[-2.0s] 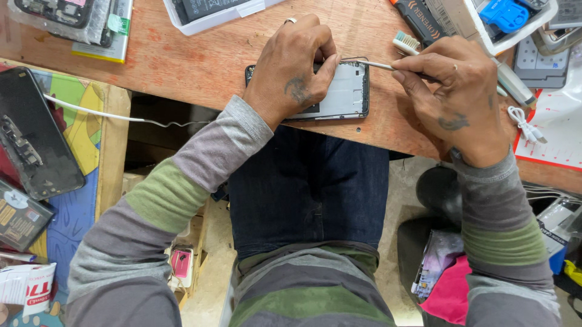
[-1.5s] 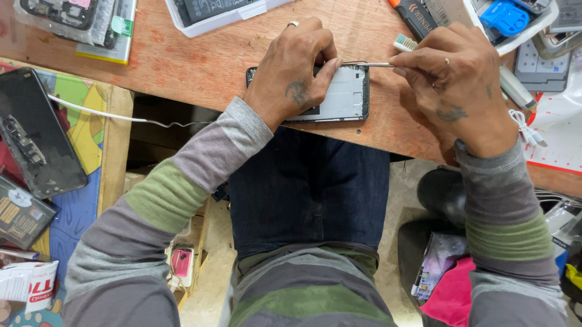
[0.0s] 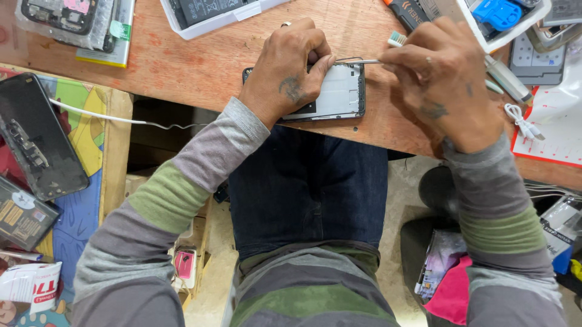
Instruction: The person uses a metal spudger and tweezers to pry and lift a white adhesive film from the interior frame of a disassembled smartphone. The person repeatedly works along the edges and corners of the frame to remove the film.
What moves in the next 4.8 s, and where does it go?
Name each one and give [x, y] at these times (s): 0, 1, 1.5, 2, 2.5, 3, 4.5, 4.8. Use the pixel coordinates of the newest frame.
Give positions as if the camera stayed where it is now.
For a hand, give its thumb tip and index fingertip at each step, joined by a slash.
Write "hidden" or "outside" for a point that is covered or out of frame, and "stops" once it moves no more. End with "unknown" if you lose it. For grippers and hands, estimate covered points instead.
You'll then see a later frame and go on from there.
metal tweezers: [371, 62] [369, 68] [375, 67] [373, 68] [368, 66] [362, 64] [342, 83] [339, 83]
left hand: [332, 58]/[321, 62] [330, 59]/[321, 62] [333, 59]/[323, 62] [332, 59]/[323, 62] [332, 59]/[323, 62] [329, 58]/[322, 61] [320, 54]/[318, 44] [318, 53]/[320, 43]
right hand: [399, 65]/[388, 61] [390, 73]/[387, 70] [393, 74]/[394, 67] [387, 75]/[389, 66] [391, 70]/[381, 66] [378, 70]/[370, 66] [344, 91]/[334, 63] [340, 92]/[327, 65]

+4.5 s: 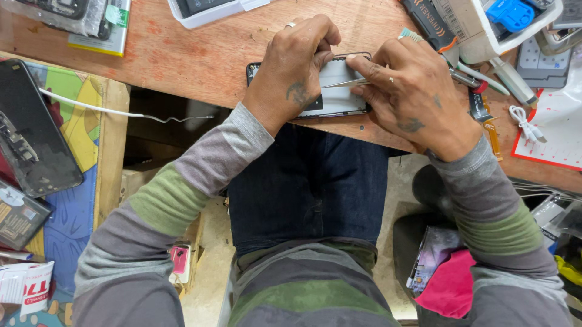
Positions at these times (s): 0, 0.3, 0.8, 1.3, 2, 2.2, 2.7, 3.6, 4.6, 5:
metal tweezers: [353, 83] [349, 83] [375, 102] [359, 109] [381, 83] [393, 56] [373, 57] [370, 57] stops
right hand: [354, 90]/[346, 62] [349, 92]/[338, 64] [363, 79]/[364, 67] [348, 88]/[340, 67] [370, 76]/[379, 67] [386, 80]/[395, 55] [399, 71]/[372, 56] [388, 67]/[371, 58] [381, 68]/[359, 61] [381, 65]/[369, 59]

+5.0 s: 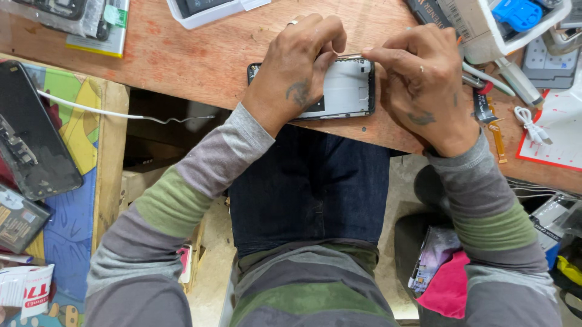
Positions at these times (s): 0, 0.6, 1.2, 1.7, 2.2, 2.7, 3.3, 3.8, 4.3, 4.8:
metal tweezers: [369, 56] [385, 82] [385, 86] [387, 86] [387, 88] [389, 90] [391, 92] [391, 92] [385, 95] [363, 99]
left hand: [333, 54]/[332, 47] [343, 58]/[342, 56] [347, 57]/[341, 50] [345, 55]/[344, 48] [338, 36]/[334, 40] [355, 55]/[339, 58] [345, 55]/[341, 58] [318, 57]/[342, 49] [318, 66]/[312, 57] [305, 62]/[305, 61]
right hand: [384, 66]/[372, 59] [367, 76]/[372, 63] [365, 76]/[375, 67] [365, 75]/[375, 64] [367, 77]/[375, 63] [367, 78]/[374, 64] [368, 79]/[374, 64] [368, 81]/[374, 66] [375, 77]/[371, 67] [334, 97]/[341, 70]

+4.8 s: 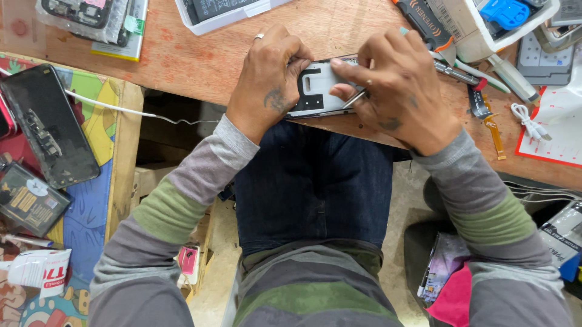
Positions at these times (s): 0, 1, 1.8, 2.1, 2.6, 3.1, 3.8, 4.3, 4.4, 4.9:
disassembled smartphone frame: [305, 89] [310, 87] [327, 75] [331, 72] [328, 69] [332, 69] [327, 69] [317, 78] [314, 81] [311, 84]
metal tweezers: [360, 95] [394, 63] [415, 68] [419, 76] [437, 62] [448, 54] [430, 58] [419, 47] [415, 51] [413, 49]
left hand: [305, 62]/[305, 61] [306, 52]/[314, 48] [338, 53]/[333, 51] [343, 57]/[336, 58] [341, 56]/[337, 57] [334, 49]/[340, 44] [349, 35]/[334, 43] [342, 41]/[330, 46] [341, 43]/[329, 48] [337, 48]/[330, 50]
right hand: [332, 94]/[338, 68] [383, 53]/[380, 41] [375, 62]/[381, 50] [366, 67]/[383, 50] [382, 51]/[378, 47] [401, 42]/[384, 34] [397, 45]/[381, 48] [382, 46]/[386, 56] [386, 41]/[388, 57] [374, 58]/[378, 51]

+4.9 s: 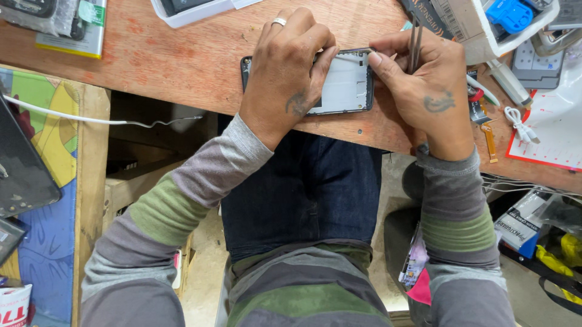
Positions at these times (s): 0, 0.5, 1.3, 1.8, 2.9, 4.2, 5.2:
metal tweezers: [415, 48] [423, 35] [410, 68] [405, 56] [391, 28] stops
left hand: [337, 46]/[328, 48] [350, 141]/[338, 33] [342, 118]/[341, 22] [345, 119]/[345, 45] [345, 120]/[348, 46] [344, 119]/[345, 48] [321, 57]/[325, 38]
right hand: [373, 57]/[377, 49] [380, 46]/[383, 36] [393, 71]/[389, 59] [380, 54]/[382, 46] [356, 47]/[380, 41] [380, 47]/[379, 46] [357, 46]/[369, 40]

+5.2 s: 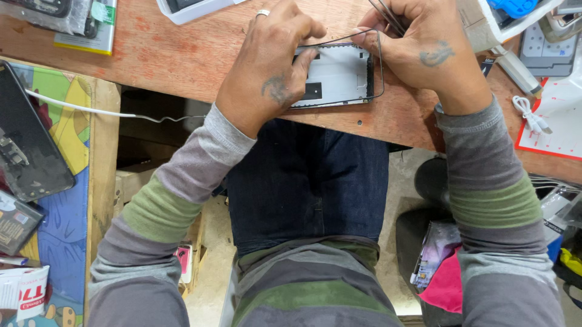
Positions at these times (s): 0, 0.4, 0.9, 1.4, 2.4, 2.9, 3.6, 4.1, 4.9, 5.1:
metal tweezers: [389, 18] [382, 20] [375, 25] [376, 22] [394, 21] [345, 49] [342, 53] [384, 44] [396, 43] [394, 43]
left hand: [316, 50]/[319, 31] [321, 42]/[315, 41] [330, 43]/[329, 32] [306, 11]/[313, 0] [326, 38]/[320, 38] [314, 35]/[319, 18] [318, 33]/[320, 21] [321, 29]/[322, 33] [337, 36]/[327, 38] [335, 9]/[322, 18]
right hand: [352, 39]/[364, 32] [353, 47]/[364, 32] [351, 49]/[360, 33] [352, 41]/[359, 32] [385, 30]/[392, 24] [370, 63]/[354, 49] [357, 58]/[353, 55] [388, 49]/[384, 38] [378, 51]/[388, 49] [379, 50]/[388, 50]

